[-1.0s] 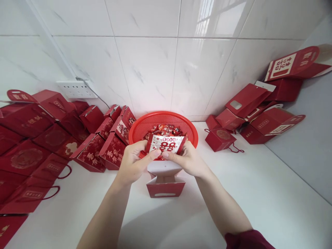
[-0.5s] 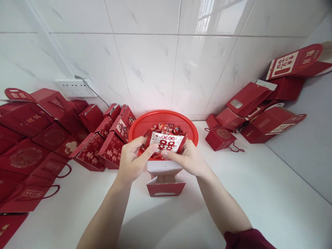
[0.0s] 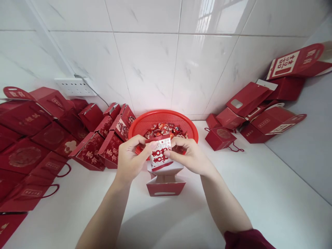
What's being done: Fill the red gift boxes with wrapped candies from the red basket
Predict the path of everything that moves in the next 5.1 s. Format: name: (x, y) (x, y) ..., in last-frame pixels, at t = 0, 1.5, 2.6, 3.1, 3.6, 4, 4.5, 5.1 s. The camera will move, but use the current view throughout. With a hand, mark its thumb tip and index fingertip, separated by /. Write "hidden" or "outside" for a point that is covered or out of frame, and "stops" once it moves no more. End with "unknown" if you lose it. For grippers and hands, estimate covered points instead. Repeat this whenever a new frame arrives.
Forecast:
white and red double-happiness packet: (160, 153) (186, 158) (173, 177) hidden hidden hidden hidden (163, 196)
red gift box with silver label: (165, 183) (169, 189) (174, 191) (174, 193) (174, 193) (177, 180) (167, 186) (165, 198)
left hand: (153, 143)/(149, 150) (166, 185)/(167, 182) (163, 209)/(166, 185) (165, 206)/(160, 186) (164, 199)/(161, 185) (161, 183)/(159, 172) (160, 184)/(156, 187) (156, 201)/(161, 199)
right hand: (164, 153)/(169, 156) (192, 166)/(188, 156) (179, 181)/(175, 183) (165, 193)/(166, 191) (173, 192)/(169, 192) (166, 186)/(168, 194) (177, 142)/(172, 144) (166, 158)/(155, 153)

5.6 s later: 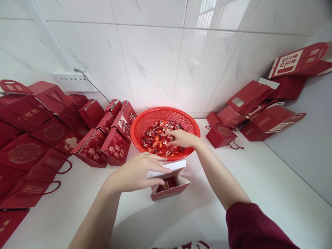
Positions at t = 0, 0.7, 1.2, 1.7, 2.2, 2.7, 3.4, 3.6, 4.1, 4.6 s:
white and red double-happiness packet: (166, 185) (168, 180) (168, 170) stops
red gift box with silver label: (169, 184) (169, 180) (170, 170) stops
left hand: (163, 182)/(175, 174) (168, 165)/(168, 164) (168, 160)/(159, 170) (167, 153)/(156, 163) (156, 138)/(155, 141) stops
right hand: (170, 143)/(164, 138) (175, 134)/(168, 132) (188, 146)/(178, 139) (181, 145)/(175, 146) (178, 119)/(176, 120) (175, 131)/(175, 128) (175, 133)/(175, 131) (175, 133)/(176, 132) (176, 133)/(173, 128) (175, 135)/(170, 130)

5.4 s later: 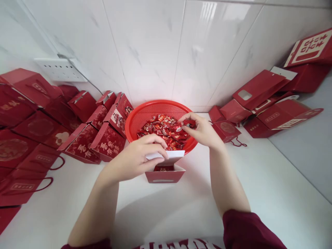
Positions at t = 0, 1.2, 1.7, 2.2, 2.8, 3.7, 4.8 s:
red gift box with silver label: (164, 170) (166, 174) (167, 178) (166, 181) (165, 179) (148, 201) (64, 134)
handful of wrapped candies: (184, 127) (169, 168) (169, 168) hidden hidden hidden hidden
left hand: (161, 158)/(166, 158) (152, 163)/(151, 157) (167, 175)/(168, 173) (162, 179)/(160, 146) (161, 176)/(160, 164) (142, 199)/(143, 202) (59, 133)/(55, 136)
right hand: (185, 127)/(180, 122) (188, 143)/(181, 134) (203, 177)/(192, 168) (208, 185)/(197, 161) (182, 176)/(171, 177) (164, 203)/(154, 198) (162, 195)/(155, 189)

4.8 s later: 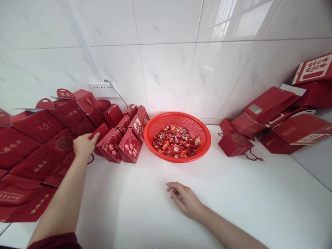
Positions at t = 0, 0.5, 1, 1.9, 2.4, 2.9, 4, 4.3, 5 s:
red gift box with silver label: (100, 134) (106, 126) (106, 124) (100, 121) stops
red floral gift box: (110, 146) (110, 146) (110, 146) (110, 146) (108, 150) (109, 152) (108, 153) (108, 152) (94, 156)
red floral gift box: (123, 124) (123, 124) (123, 124) (123, 124) (120, 127) (118, 126) (115, 129) stops
small plain red gift box: (131, 111) (131, 111) (131, 111) (131, 111) (127, 114) (124, 115) stops
left hand: (98, 133)/(94, 135) (105, 124)/(100, 123) (109, 121)/(106, 118) (129, 120)/(131, 111) (120, 124)/(125, 116) (122, 117)/(120, 112) (112, 126)/(109, 124) (114, 124)/(104, 121) (89, 156)/(83, 143)

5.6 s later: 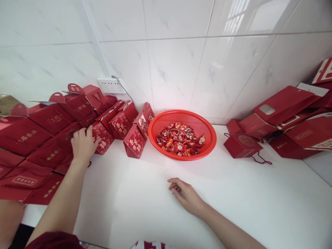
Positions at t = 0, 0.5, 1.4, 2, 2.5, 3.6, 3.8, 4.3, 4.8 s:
red floral gift box: (101, 138) (92, 135) stops
red floral gift box: (134, 141) (136, 143) (110, 140) (107, 138) stops
red gift box with white illustration: (142, 123) (142, 123) (142, 123) (142, 123) (142, 130) (85, 165) (85, 162) (88, 158) (74, 158)
left hand: (100, 137)/(93, 126) (136, 139)/(138, 128) (110, 142)/(105, 128) (137, 122)/(133, 112) (144, 123)/(139, 121) (78, 156)/(75, 147) (78, 153)/(75, 144) (84, 148)/(72, 139) (144, 112)/(141, 104)

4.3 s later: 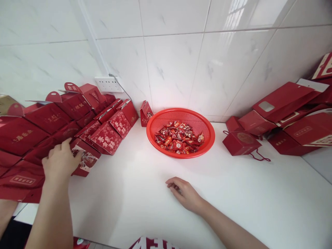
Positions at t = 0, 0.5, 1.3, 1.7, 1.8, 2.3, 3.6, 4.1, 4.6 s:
red gift box with white illustration: (85, 157) (71, 156) stops
red gift box with wedding couple picture: (146, 113) (145, 112) (109, 171) (94, 166) (94, 163) (100, 157) stops
red gift box with rounded handle flaps: (309, 130) (309, 130) (309, 130) (309, 130) (309, 130) (309, 130) (316, 123) outside (224, 185)
left hand: (82, 147)/(70, 138) (142, 110)/(139, 103) (95, 171)/(94, 161) (93, 166)/(74, 155) (95, 162)/(72, 153) (110, 156)/(86, 143) unknown
right hand: (172, 188)/(167, 186) (172, 188)/(166, 184) (173, 189)/(167, 186) (173, 189)/(167, 187) (173, 189)/(167, 187) (173, 187)/(167, 183) (321, 124)/outside outside (250, 187)/(233, 171)

